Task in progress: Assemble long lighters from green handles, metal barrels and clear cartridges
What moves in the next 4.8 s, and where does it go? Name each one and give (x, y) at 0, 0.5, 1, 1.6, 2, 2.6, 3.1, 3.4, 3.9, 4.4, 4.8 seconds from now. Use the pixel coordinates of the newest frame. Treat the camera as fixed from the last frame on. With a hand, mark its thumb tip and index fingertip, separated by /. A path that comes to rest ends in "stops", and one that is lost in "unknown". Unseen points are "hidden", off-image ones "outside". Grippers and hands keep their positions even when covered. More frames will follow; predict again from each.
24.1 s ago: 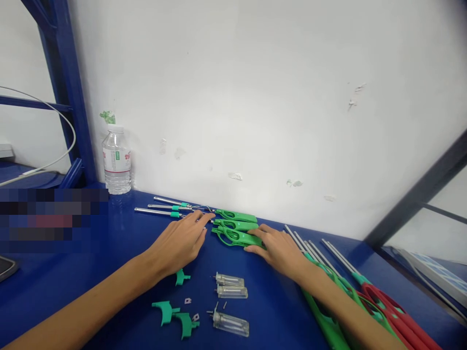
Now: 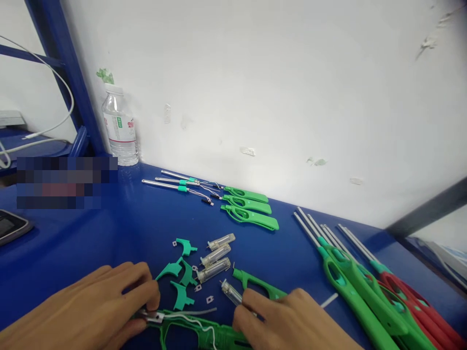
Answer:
metal barrel with wires: hidden hidden (171, 191) (167, 193) (161, 192) stops
open green handle half: (204, 335) (196, 332) (227, 272) (248, 232) (250, 234) (250, 234) (250, 234) hidden hidden hidden hidden
green handle shell: (269, 290) (269, 290) (269, 290) (269, 290) (280, 301) (283, 292) (272, 262) (257, 235) (254, 234) (256, 232) (259, 234)
clear cartridge: (233, 295) (233, 295) (233, 295) (233, 295) (233, 295) (233, 295) (233, 295) (233, 295) (233, 295) (233, 295) (241, 305)

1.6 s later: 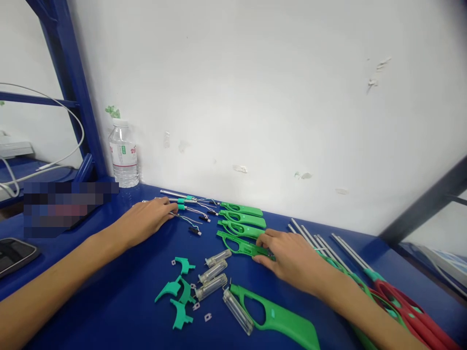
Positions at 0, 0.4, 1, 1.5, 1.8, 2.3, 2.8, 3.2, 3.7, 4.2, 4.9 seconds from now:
green handle shell: (276, 315) (275, 313) (279, 305) (267, 275) (252, 249) stops
clear cartridge: (238, 312) (238, 312) (238, 312) (238, 312) (238, 312) (238, 312) (238, 312) (237, 317) (239, 279) (228, 281) (212, 283)
clear cartridge: (212, 287) (212, 287) (212, 287) (212, 287) (212, 287) (212, 287) (212, 287) (214, 287) (207, 274) (200, 267) (201, 282)
left hand: (174, 224)/(174, 213) (177, 224)/(178, 213) (185, 226)/(186, 216) (187, 227)/(188, 218) (188, 228)/(188, 219) (188, 229)/(187, 221) (191, 230)/(189, 221) (224, 268)/(233, 262) (217, 282)/(221, 279) (213, 265)/(219, 263) (215, 256)/(218, 257)
right hand: (256, 256)/(257, 247) (280, 325)/(272, 301) (293, 313)/(276, 291) (280, 287)/(272, 272) (262, 257)/(260, 249) (259, 255)/(257, 249) (255, 261)/(259, 254) (248, 338)/(255, 327) (237, 293)/(254, 303) (226, 298)/(239, 297) (220, 317)/(226, 307)

